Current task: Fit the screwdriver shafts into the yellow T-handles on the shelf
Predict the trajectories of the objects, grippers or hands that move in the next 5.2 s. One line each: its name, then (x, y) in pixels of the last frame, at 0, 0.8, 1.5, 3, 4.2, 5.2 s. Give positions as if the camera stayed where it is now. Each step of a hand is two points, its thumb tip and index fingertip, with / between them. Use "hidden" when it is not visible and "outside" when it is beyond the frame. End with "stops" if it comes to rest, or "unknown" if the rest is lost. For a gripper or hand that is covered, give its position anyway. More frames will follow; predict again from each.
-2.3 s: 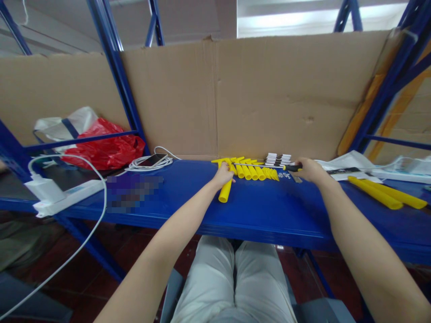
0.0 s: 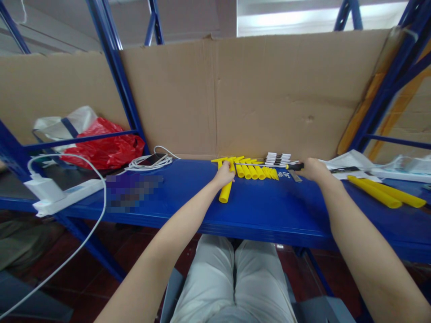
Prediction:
left hand: (234, 173)/(234, 165) (233, 170)/(233, 163) (232, 171)/(230, 161) stops

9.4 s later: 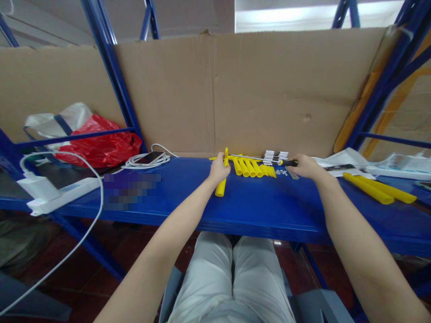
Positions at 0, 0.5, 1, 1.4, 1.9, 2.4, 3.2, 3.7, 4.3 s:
yellow plastic T-handle: (223, 175) (223, 175) (223, 175) (223, 175) (223, 177) (222, 175) (230, 180) (235, 179) (236, 179)
black and yellow handled screwdriver: (272, 161) (272, 163) (272, 163) (273, 164) (274, 165) (273, 166) (251, 180) stops
left hand: (226, 166)/(228, 156) (226, 166)/(227, 156) (227, 166)/(229, 157) (227, 167)/(228, 157) (228, 169)/(230, 159) (226, 167)/(227, 156) (241, 173)/(246, 161) (244, 176)/(253, 165) (245, 177)/(254, 165)
right hand: (287, 167)/(287, 165) (286, 169)/(285, 165) (286, 169)/(289, 165) (286, 171)/(286, 171) (285, 172)/(289, 170) (288, 170)/(288, 170) (260, 184)/(261, 182) (252, 167)/(250, 169) (255, 168)/(254, 171)

